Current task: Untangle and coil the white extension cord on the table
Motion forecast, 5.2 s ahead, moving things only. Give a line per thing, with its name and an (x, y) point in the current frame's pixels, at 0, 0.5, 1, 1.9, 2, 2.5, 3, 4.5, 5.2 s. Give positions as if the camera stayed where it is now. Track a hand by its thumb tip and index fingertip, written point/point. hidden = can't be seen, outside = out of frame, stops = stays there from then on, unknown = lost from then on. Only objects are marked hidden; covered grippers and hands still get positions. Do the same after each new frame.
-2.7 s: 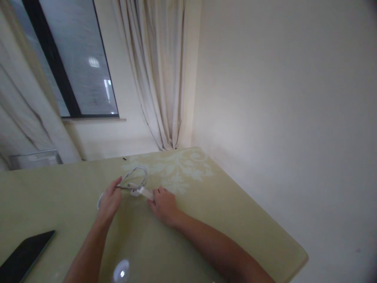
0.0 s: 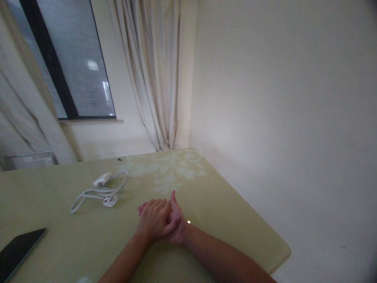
white extension cord: (103, 192) (103, 192) (103, 192) (106, 193) (114, 196) (159, 196) (158, 198) (159, 195) (160, 198)
left hand: (177, 215)/(169, 212) (179, 208)/(180, 219) (178, 207)/(174, 218) (133, 191)/(129, 198) (146, 193)/(142, 199) (161, 210)/(162, 208) (143, 216)/(143, 213) (165, 212)/(168, 200) (157, 222)/(159, 223)
right hand: (170, 191)/(147, 209) (167, 201)/(153, 209) (168, 197)/(150, 211) (165, 201)/(163, 197) (165, 199)/(164, 196) (174, 188)/(174, 187) (171, 204)/(176, 184) (169, 197)/(162, 194) (172, 204)/(173, 207)

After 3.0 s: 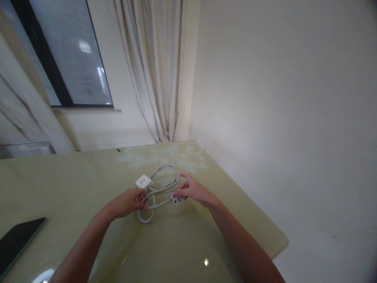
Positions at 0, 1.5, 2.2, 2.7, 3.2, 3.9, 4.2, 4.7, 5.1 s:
white extension cord: (159, 189) (161, 187) (162, 190) (167, 189) (168, 190) (170, 191) (173, 192) (182, 193) (181, 189)
left hand: (144, 206)/(144, 204) (166, 204)/(169, 191) (158, 212)/(160, 213) (149, 189)/(148, 179) (153, 190)/(152, 180) (174, 194)/(172, 182) (178, 199)/(180, 188) (174, 197)/(175, 198) (171, 200)/(167, 204)
right hand: (172, 195)/(177, 176) (170, 189)/(163, 185) (173, 195)/(175, 198) (193, 171)/(191, 177) (184, 174)/(184, 176) (175, 187)/(168, 177) (174, 197)/(169, 175) (179, 199)/(173, 180) (213, 160)/(212, 158)

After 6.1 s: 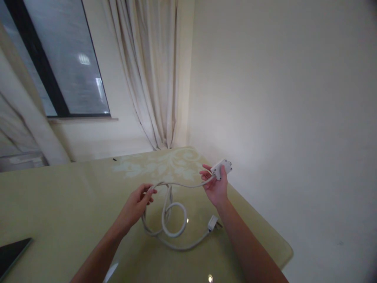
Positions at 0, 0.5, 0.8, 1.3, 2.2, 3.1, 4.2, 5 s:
white extension cord: (174, 206) (171, 209) (166, 211) (166, 208) (171, 218) (160, 198) (163, 206) (161, 197)
left hand: (156, 189)/(155, 190) (153, 184)/(153, 183) (152, 187)/(154, 186) (150, 189)/(151, 185) (154, 196)/(160, 196) (134, 183)/(135, 186) (164, 198)/(167, 194) (125, 194)/(118, 189)
right hand: (222, 164)/(206, 166) (190, 177)/(188, 179) (193, 174)/(190, 175) (188, 180)/(185, 178) (176, 190)/(172, 189) (160, 216)/(164, 205) (167, 201)/(179, 179) (181, 198)/(183, 187)

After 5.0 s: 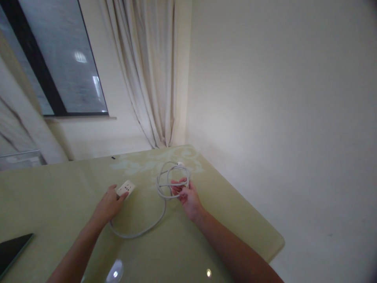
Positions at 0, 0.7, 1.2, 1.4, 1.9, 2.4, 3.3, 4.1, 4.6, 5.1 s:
white extension cord: (160, 193) (153, 195) (153, 199) (153, 200) (146, 201) (148, 203) (142, 208) (155, 213) (153, 209) (159, 202)
left hand: (124, 191)/(117, 186) (152, 184)/(153, 181) (157, 187)/(159, 182) (152, 184)/(155, 181) (147, 183)/(150, 186) (152, 182)/(153, 183) (169, 189)/(170, 188) (129, 180)/(128, 181) (158, 188)/(161, 187) (170, 216)/(175, 207)
right hand: (179, 194)/(181, 183) (181, 184)/(183, 177) (183, 179)/(183, 178) (182, 180)/(183, 181) (179, 182)/(176, 182) (177, 189)/(175, 188) (168, 198)/(168, 194) (183, 181)/(180, 177) (184, 180)/(180, 176) (196, 174)/(194, 177)

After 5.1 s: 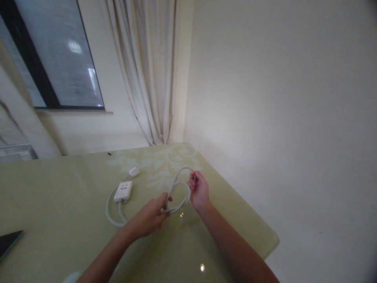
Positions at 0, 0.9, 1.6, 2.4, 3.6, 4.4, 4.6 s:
white extension cord: (156, 200) (149, 193) (156, 200) (160, 198) (156, 200) (170, 206) (168, 214)
left hand: (167, 214)/(172, 205) (158, 190)/(164, 177) (147, 181)/(149, 187) (138, 187)/(141, 187) (133, 162)/(137, 166) (220, 130)/(219, 130) (210, 130)/(210, 116)
right hand: (194, 172)/(192, 175) (179, 185)/(175, 175) (197, 171)/(194, 163) (206, 166)/(205, 174) (220, 170)/(216, 180) (141, 193)/(133, 184) (138, 185)/(142, 197)

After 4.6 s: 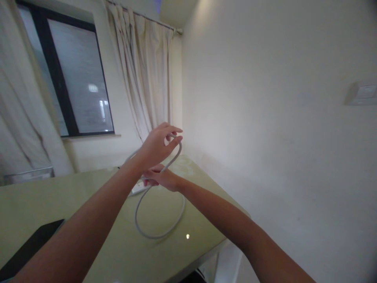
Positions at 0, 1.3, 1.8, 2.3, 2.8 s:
white extension cord: (160, 182) (165, 154) (168, 154) (182, 161) (165, 169)
left hand: (179, 136)/(180, 130) (149, 169)/(147, 173) (134, 169)/(132, 171) (148, 170)/(146, 174) (147, 153)/(147, 155)
right hand: (145, 167)/(147, 180) (230, 112)/(224, 118) (232, 121)/(239, 120) unknown

